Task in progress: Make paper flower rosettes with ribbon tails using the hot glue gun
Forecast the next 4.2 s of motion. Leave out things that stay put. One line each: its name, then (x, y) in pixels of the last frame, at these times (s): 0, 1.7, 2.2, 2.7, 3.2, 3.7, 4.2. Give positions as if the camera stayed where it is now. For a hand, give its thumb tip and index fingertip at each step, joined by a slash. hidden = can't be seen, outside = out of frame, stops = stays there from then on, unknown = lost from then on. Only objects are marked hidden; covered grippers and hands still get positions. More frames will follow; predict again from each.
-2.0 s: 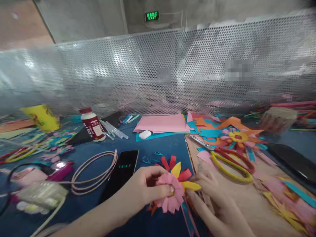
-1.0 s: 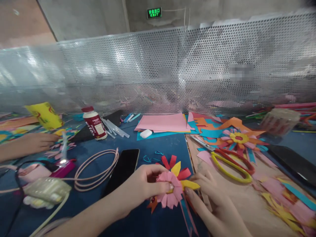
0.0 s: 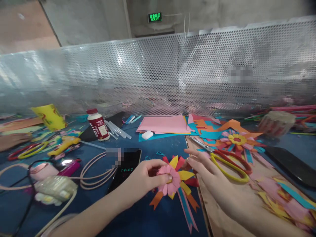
pink paper flower with yellow leaves: (169, 180) (179, 171) stops
yellow hot glue gun: (65, 145) hidden hidden (104, 29) (240, 96) (278, 119) hidden
red paper loop: (181, 163) (181, 163) (181, 163) hidden hidden hidden (186, 140)
right hand: (188, 159)/(184, 154) (179, 162)/(178, 148) (195, 146)/(192, 136) (194, 156)/(174, 143) (238, 106)/(225, 108) (261, 132)/(265, 145) unknown

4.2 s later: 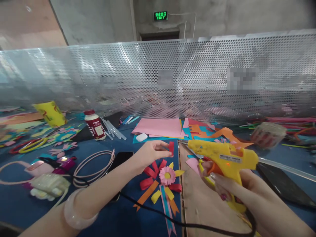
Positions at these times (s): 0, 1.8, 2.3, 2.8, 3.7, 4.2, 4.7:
yellow hot glue gun: hidden (223, 180) (218, 172) (214, 166) (199, 97) (129, 126) (82, 146)
red paper loop: (171, 149) (168, 155) (165, 153) (164, 151) (112, 105) (100, 142) (110, 139)
left hand: (172, 154)/(171, 151) (172, 158)/(165, 164) (167, 154)/(162, 160) (170, 152)/(163, 153) (118, 108)/(118, 110) (106, 145)/(104, 157) (114, 141)/(115, 150)

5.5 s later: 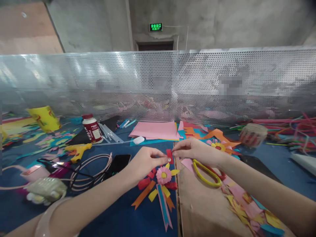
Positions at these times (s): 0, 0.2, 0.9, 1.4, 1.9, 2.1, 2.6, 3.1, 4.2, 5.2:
pink paper flower with yellow leaves: (164, 175) (164, 175) (169, 169) (185, 169) (189, 174) (189, 178) (189, 180) (190, 179) (190, 183) (187, 182)
red paper loop: (170, 156) (174, 158) (193, 157) (203, 160) (208, 169) (210, 172) (209, 176) (209, 177) (204, 171) (200, 171)
left hand: (172, 160)/(169, 163) (173, 159)/(171, 163) (171, 163)/(167, 163) (184, 164)/(184, 164) (185, 170)/(189, 169) (187, 177)/(188, 172) (190, 180)/(188, 176) (191, 178)/(190, 172) (197, 178)/(190, 168) (196, 180)/(190, 170)
right hand: (173, 154)/(171, 156) (176, 158)/(176, 160) (194, 157)/(193, 162) (203, 159)/(202, 165) (208, 168)/(207, 175) (210, 172)/(210, 179) (208, 176)/(210, 185) (208, 177)/(207, 184) (202, 172)/(195, 171) (200, 171)/(196, 174)

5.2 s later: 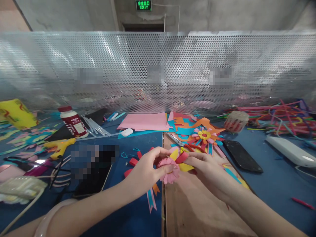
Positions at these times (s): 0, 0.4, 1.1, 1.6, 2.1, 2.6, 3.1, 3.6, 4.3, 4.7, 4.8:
pink paper flower with yellow leaves: (169, 169) (168, 163) (165, 168) (164, 169) (164, 171) (164, 172) (165, 171) (165, 165) (166, 168) stops
red paper loop: (182, 157) (177, 150) (182, 172) (178, 175) (177, 177) (178, 179) (177, 173) (175, 154) (175, 159) stops
left hand: (177, 166)/(173, 158) (174, 158)/(169, 152) (162, 166)/(167, 170) (159, 172)/(165, 174) (161, 177)/(165, 179) (160, 177)/(165, 177) (161, 170)/(165, 172) (169, 161)/(164, 159) (171, 167)/(166, 163) stops
right hand: (181, 158)/(178, 161) (188, 149)/(181, 147) (195, 159)/(187, 158) (184, 181)/(175, 172) (182, 179)/(172, 174) (183, 183)/(171, 173) (182, 185)/(173, 167) (180, 160)/(175, 146) (176, 156)/(174, 155) (176, 155)/(174, 154) (177, 155)/(174, 152)

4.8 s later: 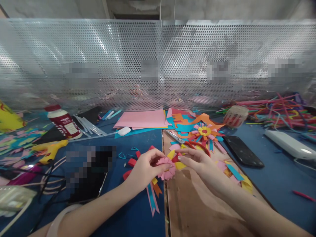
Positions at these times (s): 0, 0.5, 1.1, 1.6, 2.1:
pink paper flower with yellow leaves: (167, 168) (163, 169) (170, 180) (171, 180) (185, 161)
red paper loop: (176, 158) (173, 165) (183, 182) (183, 180) (199, 159)
left hand: (173, 165)/(166, 162) (166, 168)/(168, 168) (167, 181)/(174, 179) (167, 180)/(174, 179) (181, 167)/(185, 156)
right hand: (179, 154)/(175, 151) (178, 177)/(176, 157) (182, 178)/(175, 175) (182, 178)/(177, 174) (194, 160)/(192, 161)

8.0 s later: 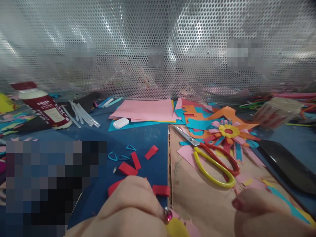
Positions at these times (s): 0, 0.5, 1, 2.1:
pink paper flower with yellow leaves: hidden (170, 181) (168, 183) (169, 191)
red paper loop: hidden (192, 162) (190, 170) (189, 171)

